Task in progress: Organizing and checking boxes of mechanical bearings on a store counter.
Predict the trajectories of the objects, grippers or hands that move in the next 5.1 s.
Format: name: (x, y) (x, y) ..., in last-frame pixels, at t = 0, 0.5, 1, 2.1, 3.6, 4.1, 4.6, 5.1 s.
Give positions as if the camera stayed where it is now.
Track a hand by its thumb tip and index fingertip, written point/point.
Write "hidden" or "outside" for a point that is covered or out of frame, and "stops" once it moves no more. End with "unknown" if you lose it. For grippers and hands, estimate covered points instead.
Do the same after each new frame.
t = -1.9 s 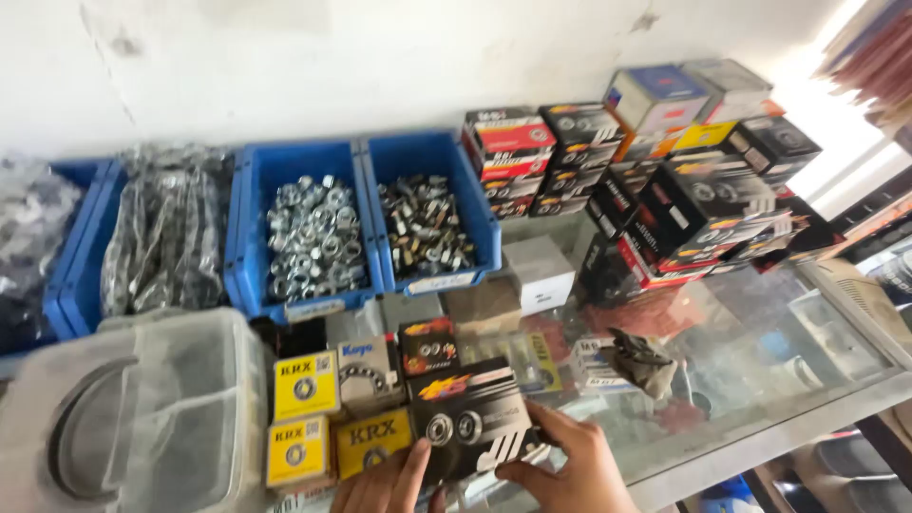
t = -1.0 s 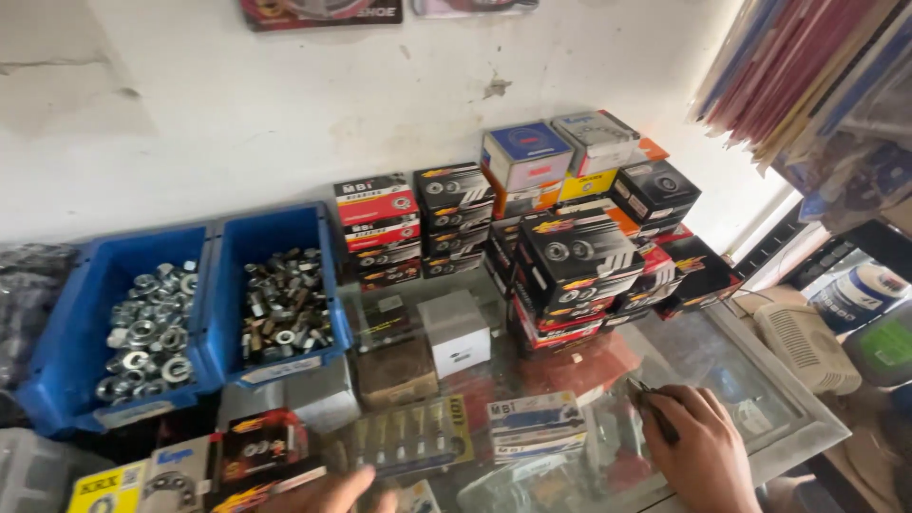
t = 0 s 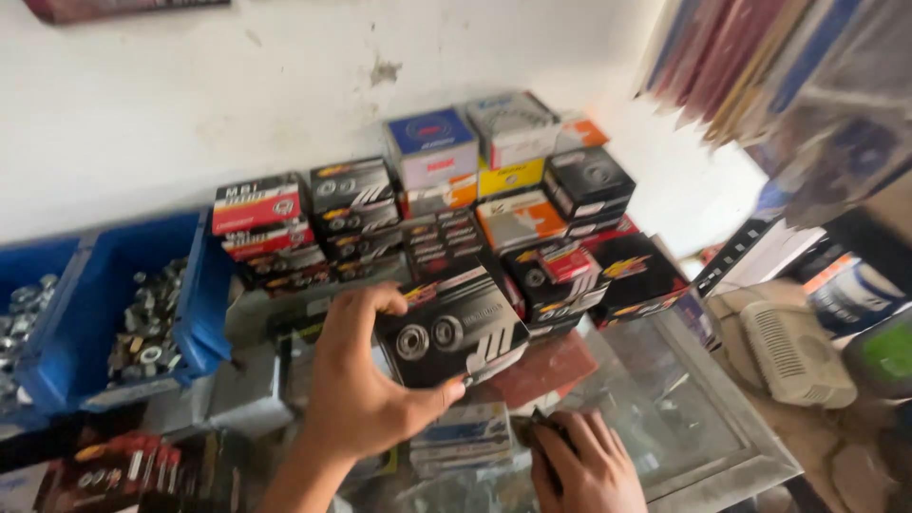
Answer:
dark cleaning rag: (542, 436) (541, 447) (528, 445) (523, 447) (524, 445) (525, 447) (527, 446) (539, 454)
black GRS bearings carton with white interior: (449, 328) (423, 414) (446, 463) (439, 451) stops
left hand: (450, 377)/(408, 309) (421, 482)/(346, 452) outside/(435, 474) (454, 492)/(465, 485) (448, 503)/(468, 499) (473, 495)/(476, 470) (448, 470)/(457, 481) outside

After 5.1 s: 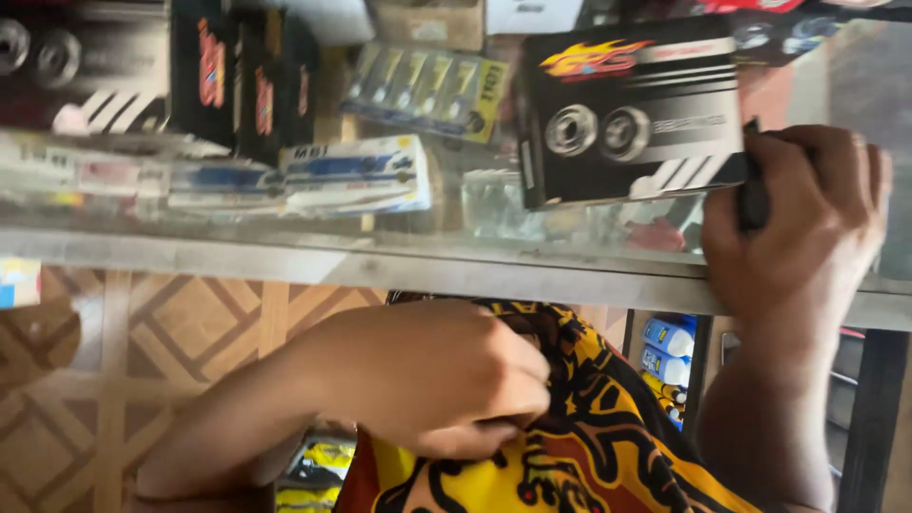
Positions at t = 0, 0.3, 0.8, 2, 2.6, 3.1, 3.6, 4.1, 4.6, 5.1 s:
dark cleaning rag: (752, 185) (756, 181) (751, 173) (816, 167) stops
black GRS bearings carton with white interior: (631, 117) (631, 117) (631, 117) (618, 98) (618, 102) (635, 93) (657, 94) (642, 91) (644, 91) (636, 109)
left hand: (504, 437)/(493, 409) (500, 337)/(489, 329) (535, 354)/(525, 326) (499, 69)/outside (574, 191)/(645, 43) (601, 145)/(648, 29) (618, 174)/(640, 35) outside (661, 152)/outside (622, 9)/outside
right hand: (737, 179)/(748, 145) (741, 177)/(754, 155) (736, 173)/(752, 135) (658, 167)/(668, 174) (653, 201)/(666, 185) (658, 197)/(650, 197) (675, 201)/(671, 177) (672, 212)/(675, 182) (667, 203)/(676, 173) (747, 39)/outside

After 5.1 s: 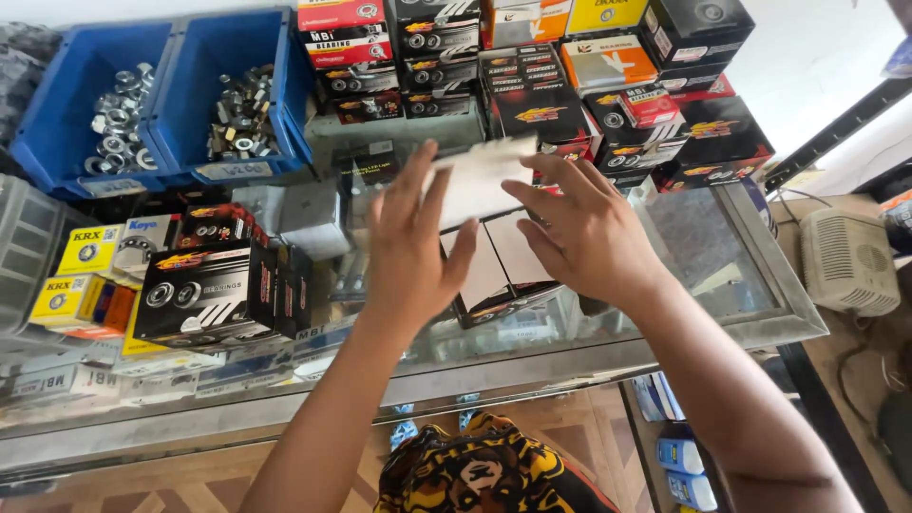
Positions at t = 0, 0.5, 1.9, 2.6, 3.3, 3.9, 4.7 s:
left hand: (470, 221)/(452, 169) (471, 200)/(442, 176) (416, 259)/(419, 211) (462, 247)/(479, 234) (475, 270)/(446, 219) (467, 240)/(464, 217) (469, 249)/(441, 206)
right hand: (524, 225)/(507, 192) (513, 285)/(503, 239) (568, 258)/(556, 252) (563, 271)/(555, 250) (542, 242)/(514, 208) (497, 240)/(512, 227) (490, 259)/(490, 223)

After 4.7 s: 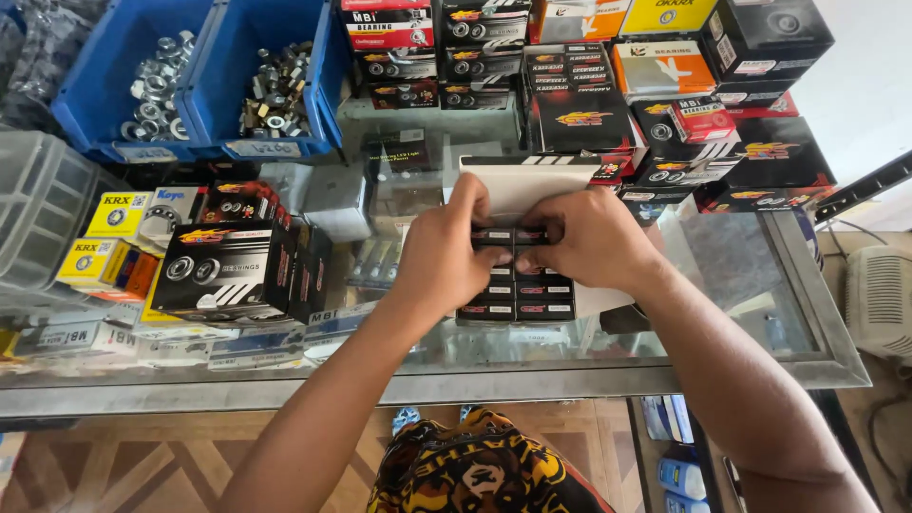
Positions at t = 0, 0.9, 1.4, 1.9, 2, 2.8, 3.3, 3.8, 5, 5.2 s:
dark cleaning rag: (626, 319) (626, 319) (626, 319) (626, 319) (626, 319) (676, 337) (372, 366) (390, 381) (556, 248) (579, 256)
small black bearing box: (536, 235) (536, 235) (551, 234) (558, 228) (565, 219) (380, 325) (354, 356) (337, 378) (381, 326) (380, 323)
left hand: (503, 260)/(480, 214) (514, 250)/(534, 195) (536, 251)/(535, 228) (549, 252)/(550, 217) (562, 237)/(559, 199) (337, 281)/(373, 277) (341, 348)/(384, 319) (354, 379)/(352, 371) (386, 319)/(379, 301) (421, 365)/(421, 339)
right hand: (524, 271)/(527, 233) (586, 186)/(546, 194) (633, 152)/(591, 174) (607, 161)/(575, 170) (606, 162)/(574, 191) (651, 356)/(665, 332) (372, 365)/(363, 331) (355, 396)/(371, 391) (541, 278)/(545, 261) (543, 271)/(554, 245)

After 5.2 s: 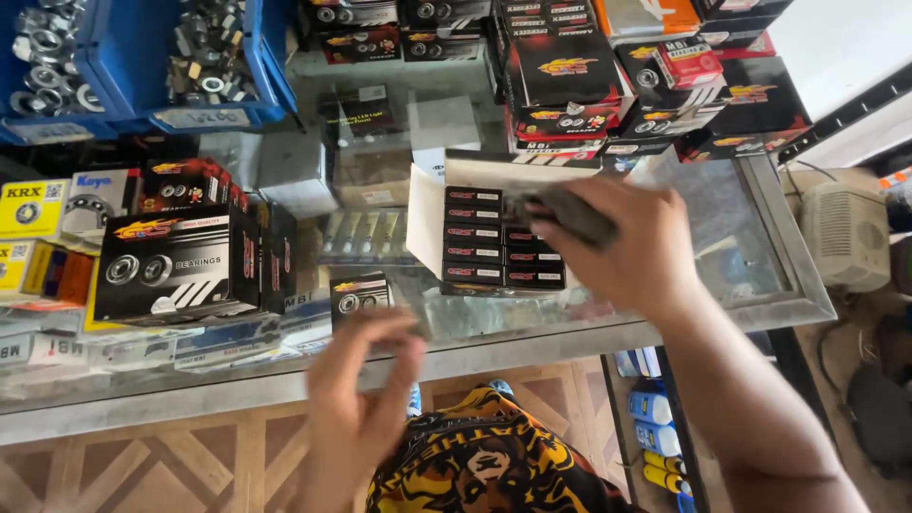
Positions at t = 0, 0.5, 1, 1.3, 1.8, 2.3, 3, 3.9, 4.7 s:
dark cleaning rag: (577, 217) (474, 381) (440, 393) (421, 394) (511, 340) (551, 285) (526, 233) (565, 334) (474, 366)
small black bearing box: (527, 209) (458, 372) (442, 394) (383, 391) (332, 312) (334, 309) (340, 306) stops
small black bearing box: (530, 237) (530, 237) (530, 237) (530, 237) (530, 237) (530, 237) (525, 253) (498, 356) (471, 375)
left hand: (416, 347)/(414, 318) (416, 348)/(482, 333) (421, 363)/(452, 402) (353, 351)/(410, 364) (294, 297)/(321, 273) (360, 325)/(323, 317) (355, 346)/(334, 269) (464, 419)/(463, 308) (486, 429)/(474, 292)
right hand: (540, 235)/(551, 205) (443, 406)/(453, 320) (446, 380)/(420, 319) (438, 387)/(416, 331) (513, 341)/(491, 295) (546, 290)/(533, 245) (516, 274)/(499, 211) (526, 339)/(529, 297) (485, 388)/(456, 308)

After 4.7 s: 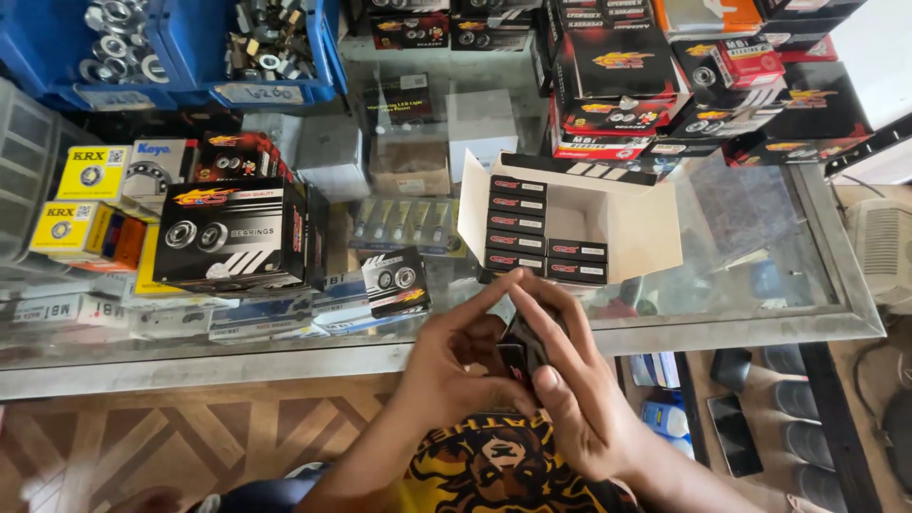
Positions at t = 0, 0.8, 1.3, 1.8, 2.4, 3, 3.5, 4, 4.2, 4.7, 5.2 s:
dark cleaning rag: (530, 342) (531, 357) (594, 267) (597, 258) (596, 253) (597, 255) (599, 253) stops
small black bearing box: (516, 356) (500, 372) (390, 268) (395, 276) (396, 273) (394, 273) (397, 274) (395, 273) (396, 269) (412, 260) (415, 259)
left hand: (529, 410)/(521, 276) (534, 437)/(514, 305) (399, 308)/(399, 230) (399, 316)/(402, 241) (392, 318)/(409, 238) (389, 319)/(403, 237) (395, 328)/(408, 245) (399, 325)/(412, 237) (428, 315)/(404, 208) (423, 274)/(373, 233) (404, 299)/(385, 248)
right hand: (540, 364)/(510, 288) (505, 372)/(500, 340) (580, 279)/(567, 238) (582, 277)/(567, 241) (577, 275)/(566, 240) (574, 274)/(567, 238) stops

